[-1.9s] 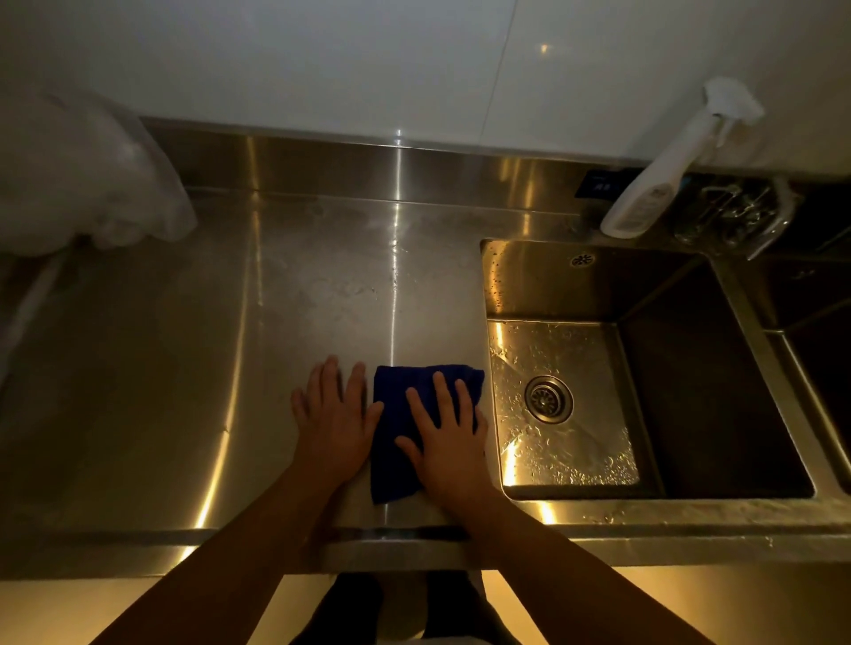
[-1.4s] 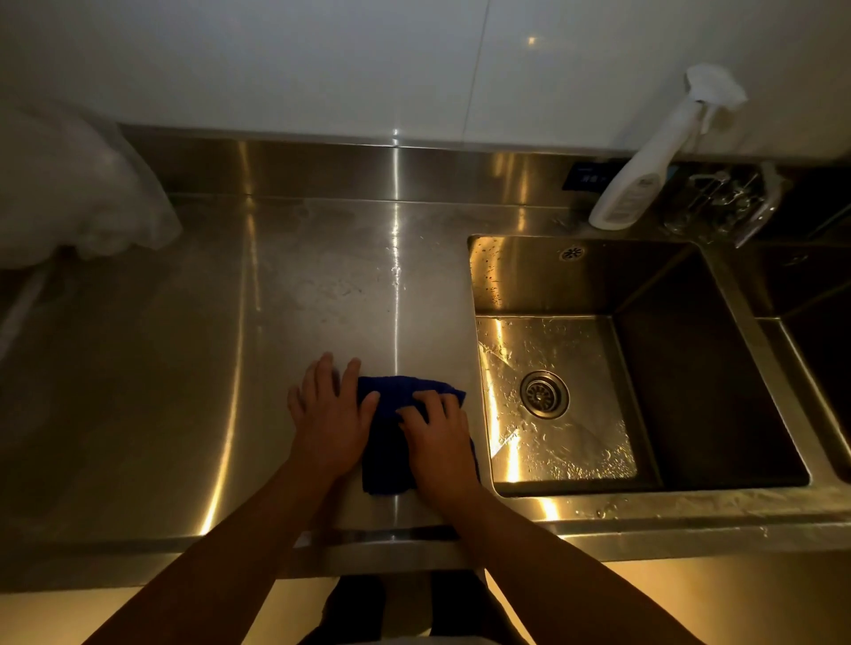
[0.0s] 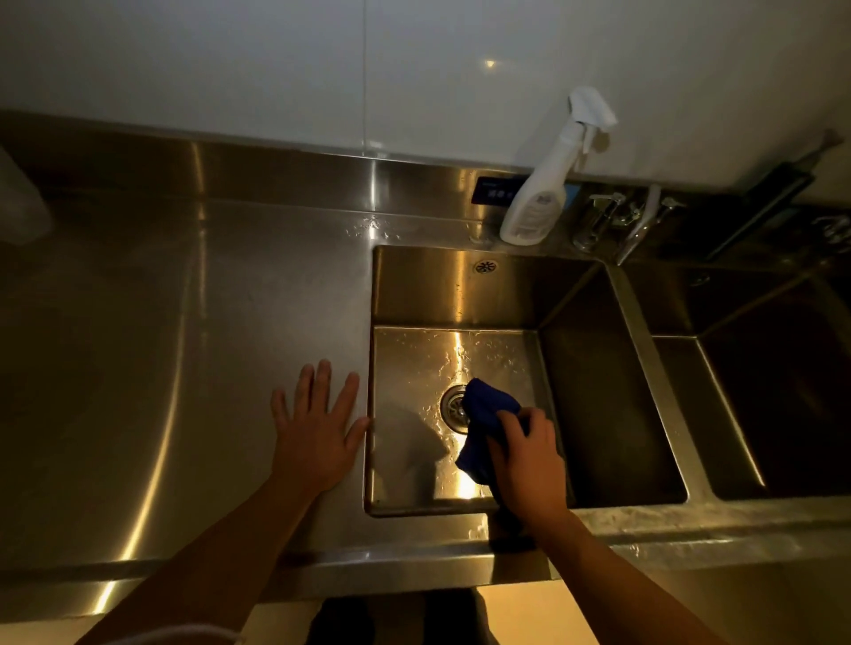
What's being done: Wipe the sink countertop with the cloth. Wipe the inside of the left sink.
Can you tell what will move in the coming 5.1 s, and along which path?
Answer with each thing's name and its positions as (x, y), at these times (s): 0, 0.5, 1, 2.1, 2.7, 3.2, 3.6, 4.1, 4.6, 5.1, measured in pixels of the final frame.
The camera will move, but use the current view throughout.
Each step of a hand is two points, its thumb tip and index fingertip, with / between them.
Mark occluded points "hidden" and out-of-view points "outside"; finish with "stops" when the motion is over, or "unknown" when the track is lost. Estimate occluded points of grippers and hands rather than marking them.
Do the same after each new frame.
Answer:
blue cleaning cloth: (489, 436) (528, 410) (523, 402) (518, 416) (522, 449) (510, 368) (508, 352) (461, 353) (401, 354) (400, 361)
left hand: (365, 408)/(350, 376) (426, 400)/(402, 363) (446, 397)/(429, 370) (432, 397)/(414, 375) (427, 402)/(412, 378) (426, 403)/(411, 380) (426, 403)/(412, 379) (421, 397)/(406, 377) (418, 359)/(399, 344) (419, 354)/(406, 329)
right hand: (492, 438)/(498, 415) (527, 406)/(529, 389) (521, 398)/(521, 382) (498, 418)/(502, 400) (501, 474)/(499, 430) (493, 371)/(493, 348) (494, 353)/(498, 335) (441, 356)/(447, 334) (413, 343)/(410, 327) (505, 368)/(511, 350)

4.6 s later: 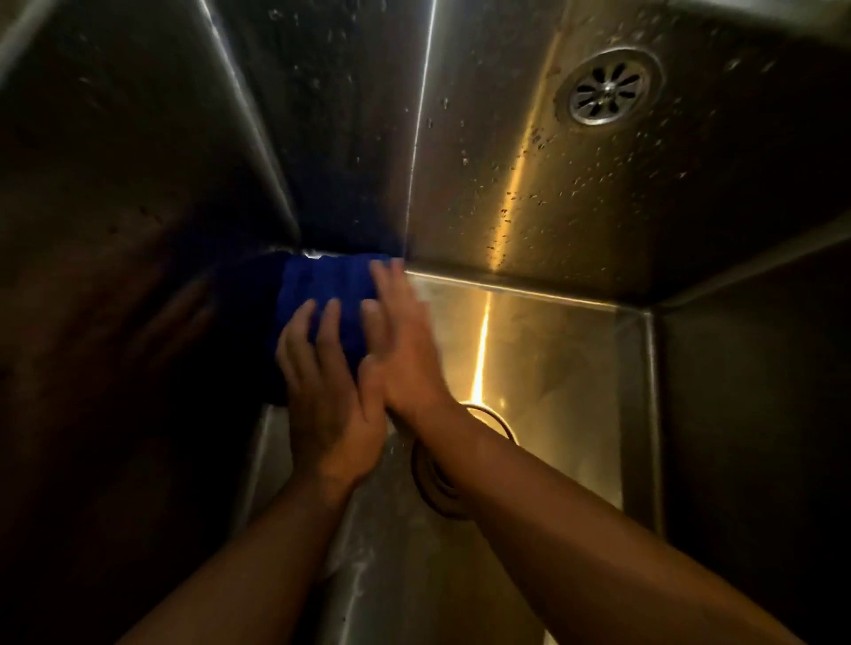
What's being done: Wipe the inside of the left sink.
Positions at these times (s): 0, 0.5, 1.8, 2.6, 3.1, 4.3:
blue cleaning cloth: (332, 326) (345, 335) (337, 642) (359, 621) (614, 629) (595, 357)
left hand: (366, 350)/(330, 302) (387, 327)/(368, 267) outside/(373, 572) (370, 427)/(363, 363) stops
right hand: (367, 304)/(373, 265) (575, 390)/(593, 347) (521, 440)/(537, 381) outside/(293, 602) outside/(559, 581) (562, 380)/(550, 323)

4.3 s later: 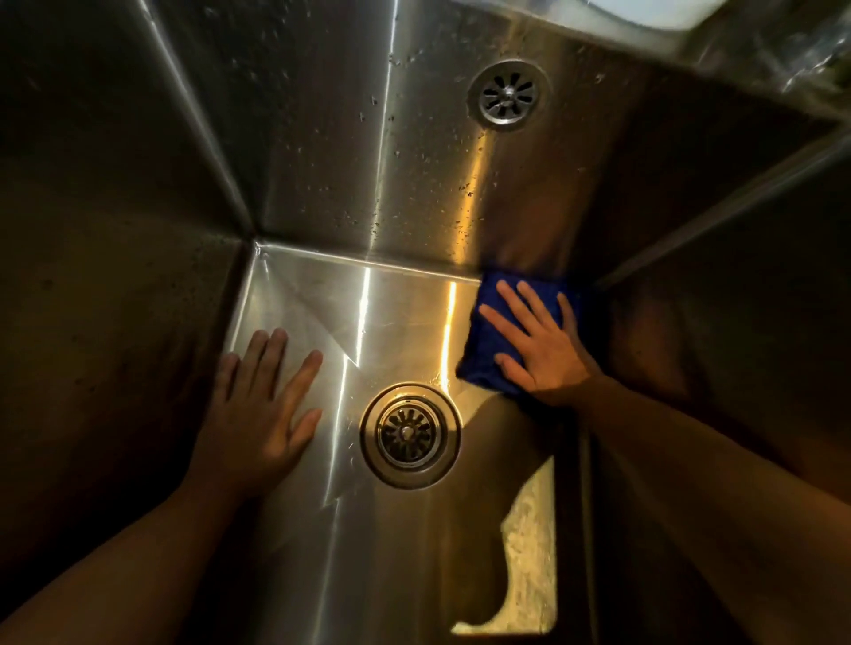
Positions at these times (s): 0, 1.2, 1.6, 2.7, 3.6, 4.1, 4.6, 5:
blue cleaning cloth: (527, 338) (292, 533) (370, 548) (359, 522) (386, 319) (464, 338) (505, 473) (419, 453)
left hand: (313, 410)/(310, 354) (311, 360)/(296, 320) (292, 415)/(277, 368) (350, 531)/(406, 483) (438, 325)/(401, 272) (339, 314)/(320, 275) (327, 337)/(317, 295) (325, 335)/(315, 293)
right hand: (498, 360)/(487, 308) (248, 598)/(232, 540) (370, 609)/(337, 551) (515, 434)/(523, 388) (513, 432)/(521, 389) (421, 333)/(423, 283) (459, 482)/(469, 416) (372, 469)/(373, 432)

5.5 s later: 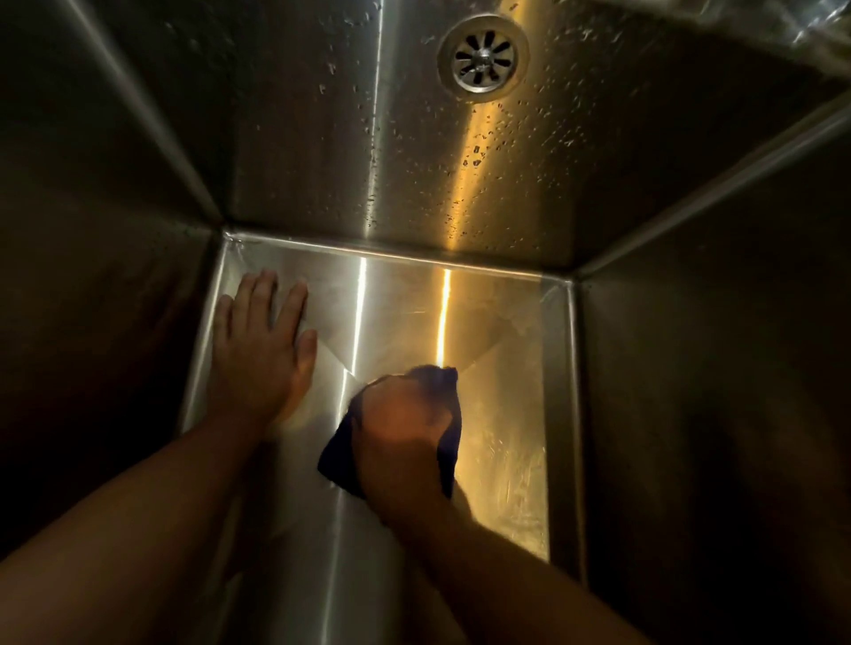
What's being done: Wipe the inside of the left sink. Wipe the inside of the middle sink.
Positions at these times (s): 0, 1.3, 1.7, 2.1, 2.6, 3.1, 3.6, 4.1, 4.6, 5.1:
blue cleaning cloth: (396, 436) outside hidden hidden hidden outside outside outside outside (839, 485)
left hand: (306, 330)/(294, 285) (263, 379)/(257, 372) (392, 537)/(380, 529) unknown
right hand: (372, 423)/(381, 400) outside/(456, 628) unknown

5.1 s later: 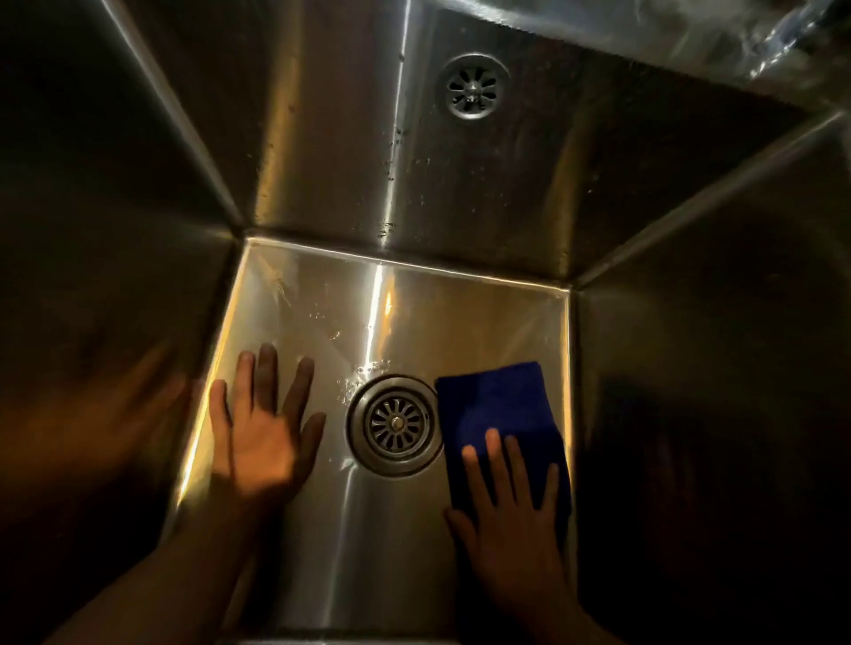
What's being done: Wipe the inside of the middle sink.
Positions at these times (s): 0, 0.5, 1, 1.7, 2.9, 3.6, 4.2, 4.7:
blue cleaning cloth: (503, 472) (522, 409) (519, 376) (270, 331) (284, 511) (266, 387) (290, 289) (347, 561)
left hand: (316, 415)/(303, 365) (314, 413)/(301, 362) (312, 410)/(299, 361) (252, 382)/(219, 350) (283, 608)/(303, 520) (265, 432)/(276, 379) (304, 303)/(298, 273) outside/(343, 582)
right hand: (452, 503)/(473, 449) (479, 383)/(501, 341) (479, 329)/(502, 292) (219, 329)/(221, 285) (473, 403)/(491, 366) (475, 412)/(492, 370) (475, 409)/(493, 369) (447, 434)/(460, 392)

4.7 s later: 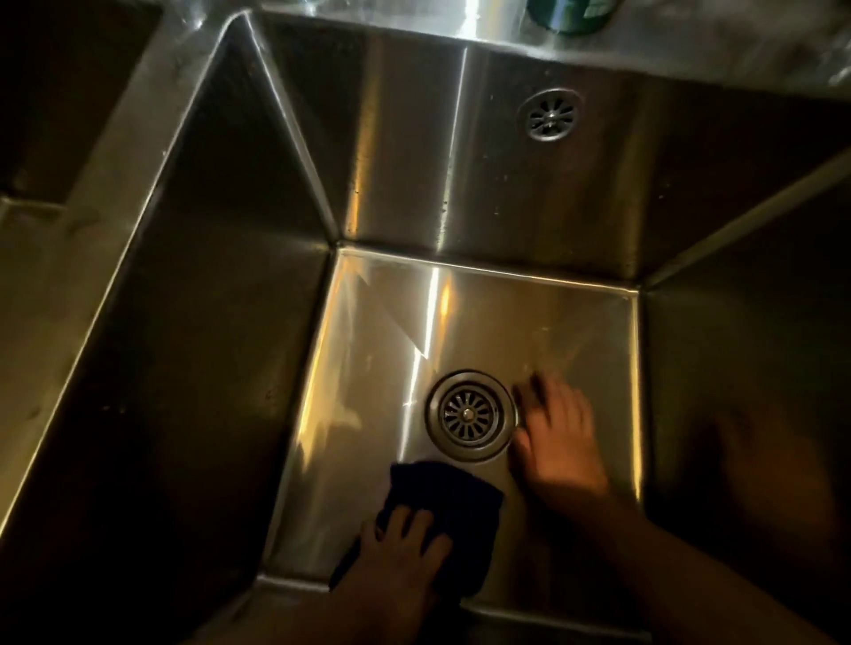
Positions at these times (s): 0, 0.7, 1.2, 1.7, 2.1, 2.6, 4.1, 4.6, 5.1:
blue cleaning cloth: (425, 532) (434, 499) (592, 515) (567, 324) (579, 393) (563, 544) (354, 415) (372, 313) (408, 536)
left hand: (430, 627)/(423, 550) (372, 394)/(359, 352) (382, 401)/(376, 359) (382, 398)/(376, 354) (384, 399)/(375, 354) (402, 398)/(390, 356) (365, 446)/(372, 380) (388, 329)/(386, 288) (421, 544)/(429, 493)
right hand: (517, 424)/(527, 387) (378, 588)/(365, 516) (542, 592)/(531, 512) (517, 338)/(523, 289) (524, 401)/(540, 346) (508, 602)/(508, 522) (556, 453)/(573, 416) stops

